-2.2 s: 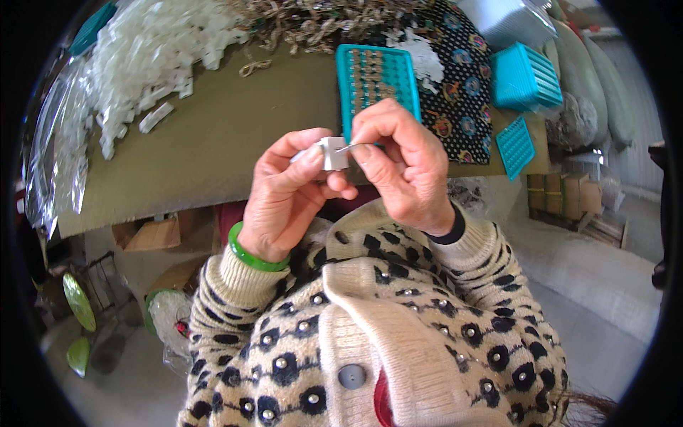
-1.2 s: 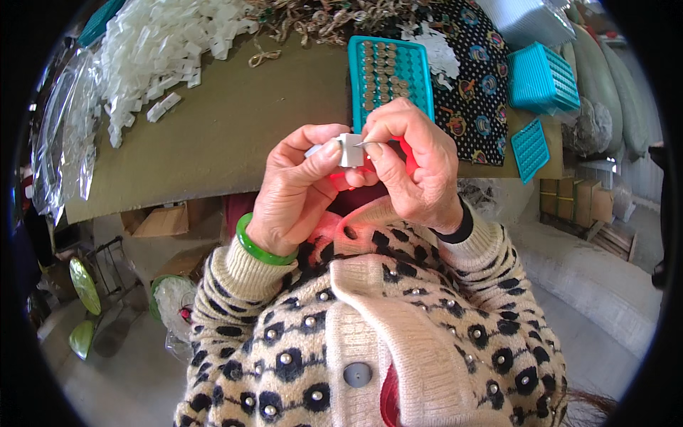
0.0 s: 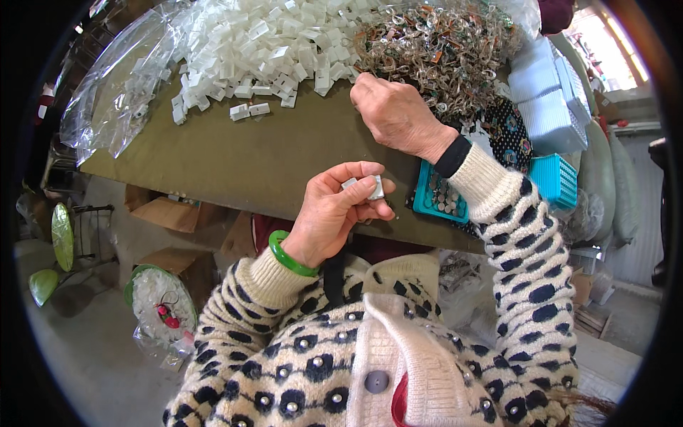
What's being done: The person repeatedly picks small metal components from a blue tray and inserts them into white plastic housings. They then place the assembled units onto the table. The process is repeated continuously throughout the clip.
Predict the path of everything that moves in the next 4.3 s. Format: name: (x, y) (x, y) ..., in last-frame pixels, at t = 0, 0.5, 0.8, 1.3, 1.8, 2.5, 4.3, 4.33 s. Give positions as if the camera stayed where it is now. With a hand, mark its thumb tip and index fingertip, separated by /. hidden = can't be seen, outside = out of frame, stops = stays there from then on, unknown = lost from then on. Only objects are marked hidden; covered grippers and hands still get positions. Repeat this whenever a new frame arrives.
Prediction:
white plastic housing: (374, 188) (363, 193) (348, 189) (353, 207) (353, 222) hidden (367, 187) (368, 187)
white plastic housing: (350, 185) (342, 186) (331, 172) (335, 188) (335, 203) hidden (351, 192) (351, 192)
white hinged plastic housing: (250, 111) (250, 111) (250, 111) (250, 111) (250, 111) (250, 111) (393, 172) (393, 172)
small circuit board with coiled wire: (372, 98) (392, 85) (383, 150) (385, 175) (383, 189) (355, 203) (410, 182) (409, 181)
left hand: (371, 178)/(379, 168) (370, 181)/(372, 174) (368, 163)/(371, 137) (373, 176)/(375, 171) (371, 189)/(368, 189) (332, 182)/(334, 185) (389, 199)/(388, 169) (390, 199)/(388, 170)
right hand: (366, 105)/(365, 102) (425, 84)/(418, 71) (424, 177)/(420, 153) (395, 183)/(397, 176) (396, 189)/(394, 185) (367, 207)/(366, 200) (419, 188)/(418, 186) (417, 189)/(416, 187)

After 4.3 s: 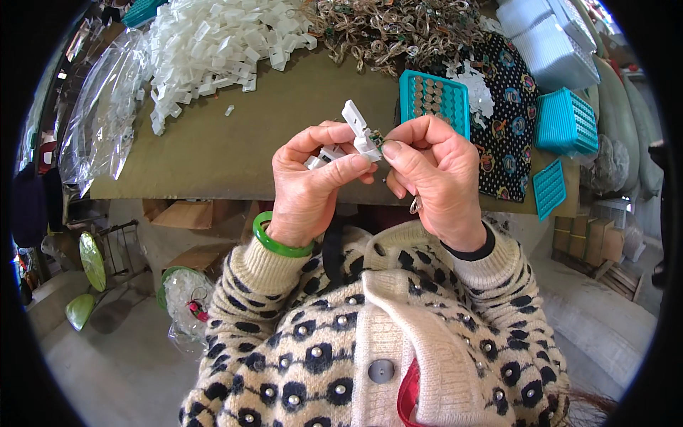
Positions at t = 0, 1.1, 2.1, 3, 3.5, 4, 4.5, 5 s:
white plastic housing: (332, 154) (329, 153) hidden (322, 147) (321, 155) (318, 161) (316, 167) (338, 172)
white plastic housing: (315, 163) (313, 158) (308, 163) (309, 159) (316, 170) (326, 173) (308, 182) (328, 181)
white hinged plastic housing: (362, 132) (367, 141) (345, 136) (350, 123) (356, 130) (341, 125) (350, 138) (369, 155)
small circuit board with coiled wire: (378, 139) (377, 153) (353, 153) (364, 137) (366, 138) (353, 140) (356, 154) (369, 168)
left hand: (360, 163)/(352, 131) (360, 167)/(356, 142) (353, 165)/(340, 146) (356, 141)/(344, 132) (354, 139)/(341, 133) (337, 135)/(341, 116) (349, 160)/(342, 145) (363, 168)/(368, 153)
right hand: (389, 146)/(389, 144) (385, 156)/(383, 153) (367, 154)/(371, 152) (388, 144)/(394, 147) (386, 144)/(389, 146) (372, 157)/(375, 157) (366, 162)/(360, 151) (457, 120)/(458, 116)

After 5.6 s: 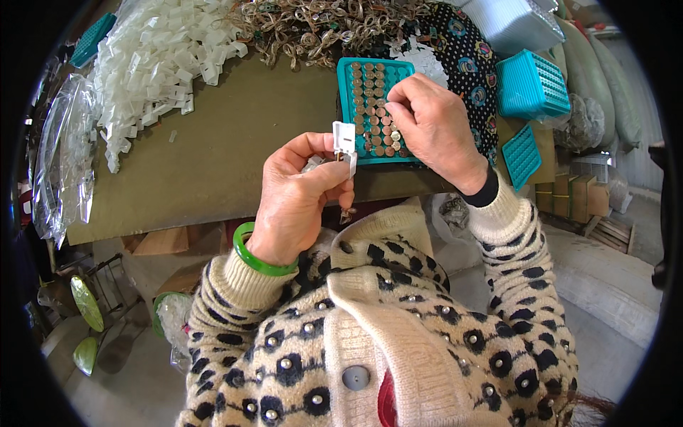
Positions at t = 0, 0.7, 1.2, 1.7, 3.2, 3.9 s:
white plastic housing: (316, 162) (311, 160) (316, 165) (315, 167) (309, 166) (303, 174)
white plastic housing: (307, 169) (300, 168) (306, 172) (305, 174) hidden (290, 185)
white hinged plastic housing: (345, 147) (348, 133) (356, 134) (355, 136) (347, 135) (346, 146)
button cell batteries: hidden (389, 116) (375, 131) (356, 149) (350, 149) hidden
left hand: (344, 166)/(339, 149) (343, 161)/(341, 131) (353, 165)/(348, 137) (352, 167)/(347, 139) (332, 157)/(339, 136) (329, 173)/(333, 152)
right hand: (392, 104)/(400, 102) (397, 116)/(397, 111) (369, 152)/(363, 143) (368, 153)/(370, 145) (359, 144)/(361, 137) (346, 158)/(336, 110)

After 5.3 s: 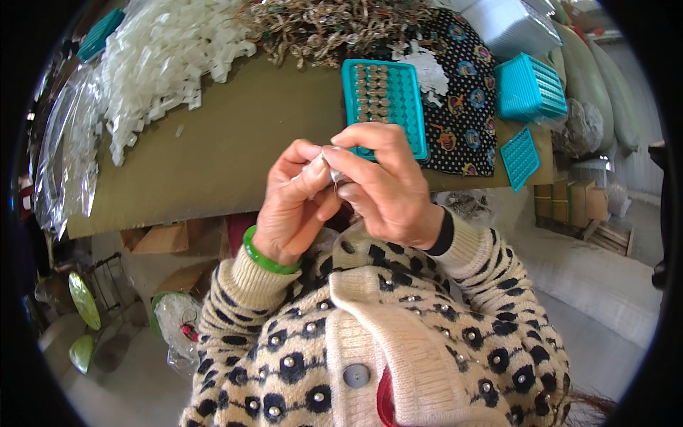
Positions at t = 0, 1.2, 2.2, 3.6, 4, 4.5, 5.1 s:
small circuit board with coiled wire: hidden hidden hidden hidden outside (308, 65) (301, 121)
left hand: (314, 158)/(316, 157) (324, 162)/(337, 138) (330, 163)/(339, 153) (235, 129)/(240, 120) (291, 116)/(301, 115) (269, 86)/(281, 63) (291, 131)/(301, 115)
right hand: (347, 174)/(343, 148) (384, 154)/(385, 145) (368, 168)/(361, 162) (343, 40)/(342, 36) outside (351, 43)/(341, 45) (319, 121)/(319, 112)

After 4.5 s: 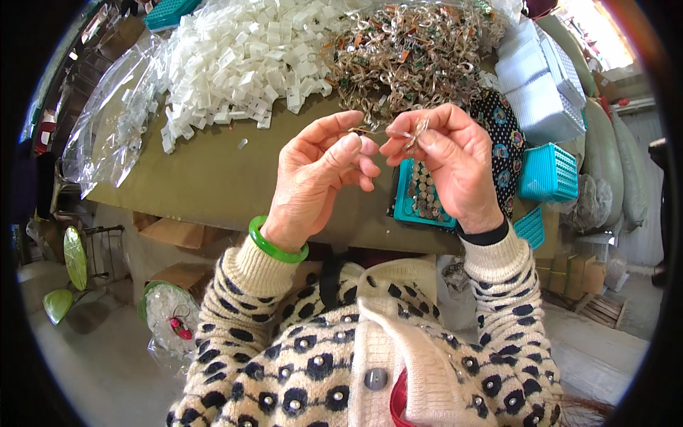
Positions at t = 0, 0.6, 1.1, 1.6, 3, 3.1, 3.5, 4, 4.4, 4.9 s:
small circuit board with coiled wire: (388, 132) (369, 177) (373, 194) (374, 202) (320, 225) (317, 228) (311, 222) (309, 224) (312, 227) (317, 232)
left hand: (353, 140)/(360, 118) (360, 184)/(369, 171) (352, 187)/(359, 182) (352, 193)/(359, 199) (291, 225)/(302, 221) (289, 226)/(299, 224) (282, 221)/(294, 220) (281, 222)/(293, 222) (286, 226)/(292, 229) (290, 230)/(294, 237)
right hand: (427, 126)/(418, 124) (384, 181)/(386, 173) (386, 200)/(387, 193) (386, 204)/(389, 205) (366, 356)/(346, 340) (363, 356)/(345, 339) (372, 356)/(356, 336) (385, 353)/(374, 328) (395, 338)/(386, 313) (400, 321)/(394, 293)

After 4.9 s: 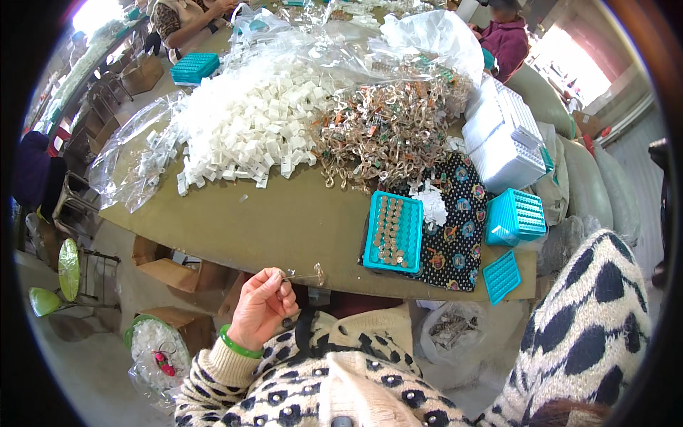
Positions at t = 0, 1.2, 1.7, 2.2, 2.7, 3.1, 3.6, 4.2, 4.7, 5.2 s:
small circuit board with coiled wire: (298, 276) (306, 299) (312, 294) (318, 290) (312, 258) (338, 269) (350, 271) (333, 262) (335, 275) (344, 275)
left hand: (275, 273)/(278, 279) (282, 297)/(284, 304) (289, 294)/(293, 300) (298, 283)/(301, 290) (287, 257)/(295, 258) (322, 259)/(330, 265) (331, 260)/(340, 267) (318, 261)/(329, 266) (321, 269)/(330, 276) (240, 179)/(240, 171)
right hand: (371, 359)/(366, 334) (479, 421)/(490, 388) unknown

